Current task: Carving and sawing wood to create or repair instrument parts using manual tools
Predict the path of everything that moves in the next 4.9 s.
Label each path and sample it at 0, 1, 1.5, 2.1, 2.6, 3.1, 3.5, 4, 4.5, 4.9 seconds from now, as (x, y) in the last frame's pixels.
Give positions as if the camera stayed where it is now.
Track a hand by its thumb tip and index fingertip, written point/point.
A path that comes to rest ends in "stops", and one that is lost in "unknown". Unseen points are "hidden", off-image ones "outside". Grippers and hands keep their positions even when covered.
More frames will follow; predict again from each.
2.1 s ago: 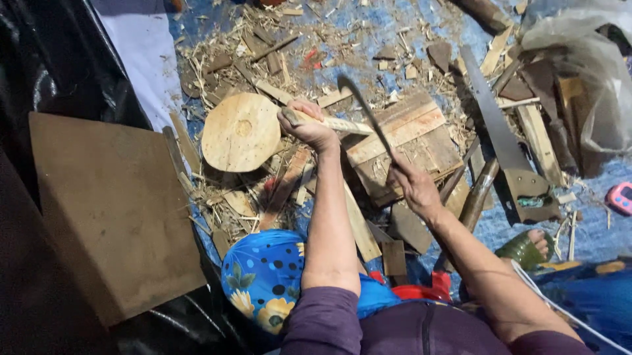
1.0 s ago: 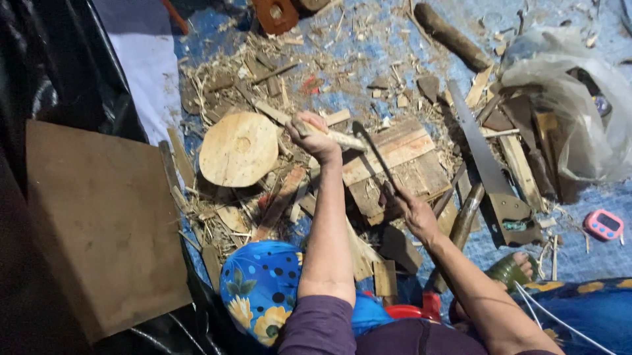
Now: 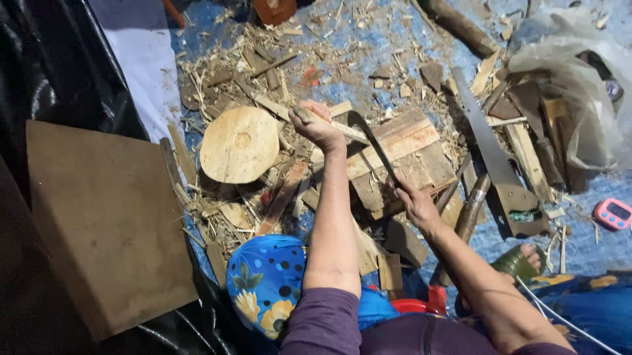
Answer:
pale wooden instrument neck with fret grooves: (336, 126) (336, 123) (337, 122) (327, 117) (329, 130) (313, 138) (335, 174) (322, 213) (330, 153) (339, 138)
curved machete with long wooden handle: (394, 177) (394, 173) (394, 168) (396, 181) (400, 178) (417, 161) (471, 143) (473, 156) (414, 169) (390, 185)
left hand: (292, 105)/(316, 116) (290, 104)/(316, 112) (293, 100)/(320, 110) (298, 95)/(320, 109) (276, 115)/(302, 123) (200, 152)/(232, 161) (201, 171)/(227, 193) (155, 296)/(198, 242) (272, 151)/(297, 142) (308, 126)/(325, 127)
right hand: (398, 192)/(394, 173) (398, 186)/(392, 168) (397, 184)/(394, 164) (398, 193)/(394, 180) (402, 192)/(399, 176) (418, 167)/(417, 153) (465, 168)/(474, 130) (451, 170)/(464, 142) (408, 172)/(411, 154) (392, 199)/(388, 180)

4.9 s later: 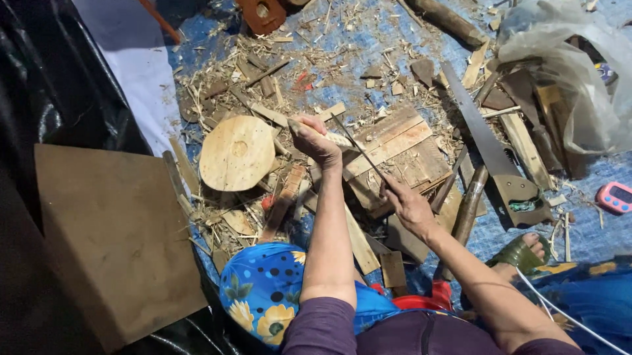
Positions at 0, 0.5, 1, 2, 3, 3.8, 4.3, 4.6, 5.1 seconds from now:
pale wooden instrument neck with fret grooves: (329, 136) (327, 135) (328, 133) (313, 112) (339, 120) (335, 102) (333, 98) stops
curved machete with long wooden handle: (385, 180) (383, 180) (386, 184) (393, 180) (400, 175) stops
left hand: (297, 126)/(316, 126) (282, 132)/(304, 131) (287, 106)/(306, 113) (309, 98)/(306, 96) (312, 89)/(316, 89) (296, 46)/(305, 55) (297, 33)/(309, 53) (288, 38)/(301, 53) (289, 37)/(309, 61)
right hand: (387, 194)/(383, 176) (382, 189)/(377, 168) (388, 193)/(384, 175) (390, 187)/(387, 173) (400, 187)/(400, 169) (399, 188)/(397, 168) (395, 184)/(392, 165) stops

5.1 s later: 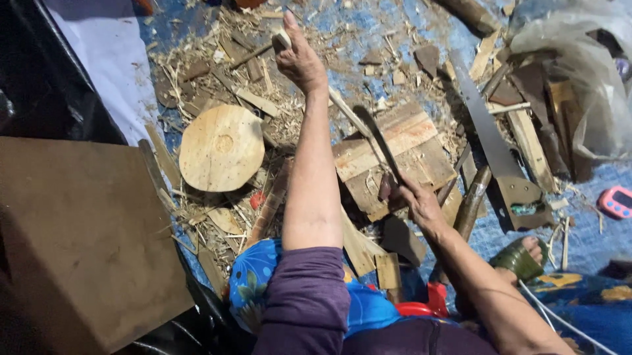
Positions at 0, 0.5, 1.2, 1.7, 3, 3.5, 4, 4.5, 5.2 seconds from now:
pale wooden instrument neck with fret grooves: (333, 96) (331, 98) (340, 112) (340, 125) (344, 127) (299, 91) (327, 122) (329, 131) (326, 138)
curved machete with long wooden handle: (399, 178) (402, 173) (393, 178) (389, 180) (394, 178) (391, 187) (388, 181) (383, 177) (378, 176)
left hand: (288, 27)/(309, 53) (285, 29)/(297, 45) (298, 54)/(313, 66) (304, 81)/(316, 93) (307, 71)/(314, 81) (306, 74)/(317, 74) (288, 76)/(283, 76) (275, 104)/(300, 118) (260, 120)/(290, 133)
right hand: (401, 187)/(394, 169) (403, 182)/(401, 162) (396, 191)/(393, 173) (395, 193)/(392, 178) (397, 190)/(393, 171) (397, 199)/(393, 188) (394, 194)/(389, 175) (390, 202)/(385, 177) (386, 196)/(378, 173)

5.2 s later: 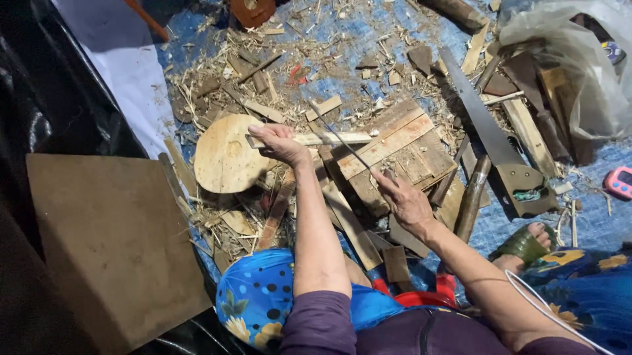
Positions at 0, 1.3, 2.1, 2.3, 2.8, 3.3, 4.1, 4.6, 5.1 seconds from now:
pale wooden instrument neck with fret grooves: (316, 139) (287, 240) (265, 263) (256, 230) (273, 191) (330, 151) (301, 158) (354, 125) (355, 120)
curved machete with long wooden handle: (373, 173) (452, 154) (450, 178) (450, 178) (450, 178) (450, 178) (450, 178) (450, 178) (451, 166)
left hand: (252, 127)/(281, 137) (127, 249)/(181, 238) (155, 272)/(176, 213) (219, 227)/(245, 165) (270, 198)/(288, 144) (340, 177)/(344, 132) (279, 151)/(291, 117) (379, 139)/(370, 135) (368, 130)/(367, 131)
right hand: (380, 191)/(371, 169) (447, 164)/(452, 144) (392, 173)/(387, 165) (387, 172)/(379, 171) (365, 184)/(365, 182) (370, 180)/(375, 180) (376, 171)/(368, 175) (452, 145)/(449, 143) (445, 187)/(460, 163)

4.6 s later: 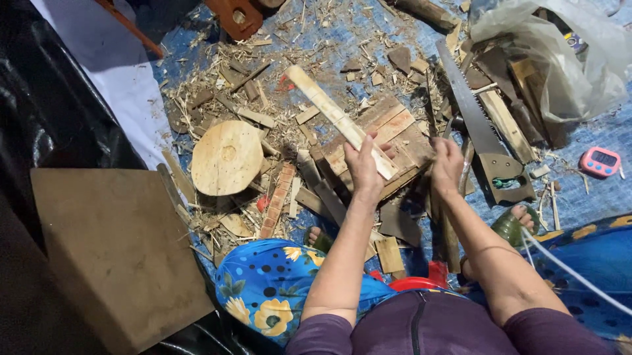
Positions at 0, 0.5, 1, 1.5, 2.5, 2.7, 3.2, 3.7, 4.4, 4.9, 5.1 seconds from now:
pale wooden instrument neck with fret grooves: (341, 120) (341, 117) (336, 116) (333, 100) (294, 169) (303, 162) (304, 184) (316, 193) stops
curved machete with long wooden handle: (436, 163) (439, 162) (456, 143) (489, 132) (491, 140) stops
round pale wooden instrument body: (227, 158) (227, 158) (227, 158) (227, 158) (227, 158) (227, 158) (227, 158) (227, 158) (214, 130) (376, 130) (396, 132)
chisel with dark wooden handle: hidden hidden hidden (416, 150) (420, 160) (418, 162) (397, 148) (377, 154) (388, 152) (414, 141) (434, 131)
left hand: (366, 136)/(358, 133) (355, 127)/(355, 129) (363, 133)/(355, 132) (355, 131)/(351, 119) (314, 177)/(314, 180) (323, 184)/(314, 183) (323, 203)/(307, 198) (252, 178)/(255, 178) (228, 162)/(215, 166) (346, 158)/(343, 154) (366, 157)/(362, 152)
right hand: (437, 140)/(435, 139) (435, 183)/(447, 159) (450, 156)/(464, 143) (492, 149)/(504, 145) (420, 166)/(432, 159) (422, 159)/(435, 151) (403, 153)/(417, 136) (395, 170)/(404, 153) (395, 167)/(403, 152) (411, 153)/(422, 140) (424, 146)/(441, 134)

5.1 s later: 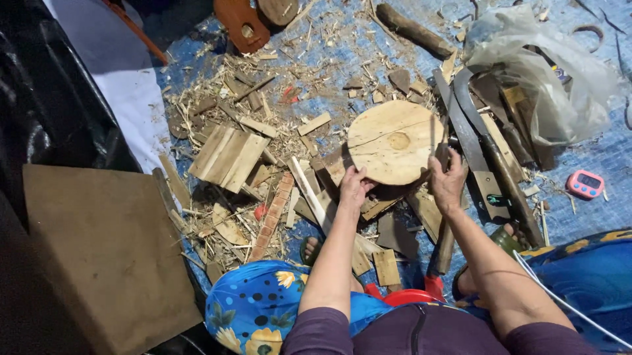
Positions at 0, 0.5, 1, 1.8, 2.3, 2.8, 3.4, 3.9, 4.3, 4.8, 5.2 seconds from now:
round pale wooden instrument body: (395, 142) (412, 137) (397, 132) (378, 142) (377, 141) stops
chisel with dark wooden handle: (443, 144) (459, 145) (447, 131) (401, 139) (403, 158) (405, 163) (411, 164) (409, 177) (377, 160) (365, 143) (370, 143)
left hand: (364, 165)/(360, 160) (376, 156)/(372, 148) (364, 149)/(357, 148) (353, 165)/(339, 166) (362, 165)/(337, 155) (363, 165)/(337, 153) (366, 168)/(351, 154) (411, 165)/(397, 157) (348, 140)/(342, 147) (347, 130)/(342, 139) (355, 131)/(348, 139)
right hand: (424, 157)/(440, 147) (443, 164)/(466, 150) (428, 162)/(450, 147) (407, 167)/(414, 147) (422, 180)/(421, 169) (422, 182)/(423, 177) (426, 183)/(410, 147) (407, 153)/(407, 138) (411, 169)/(415, 159) (390, 192)/(386, 171) (391, 192)/(386, 172)

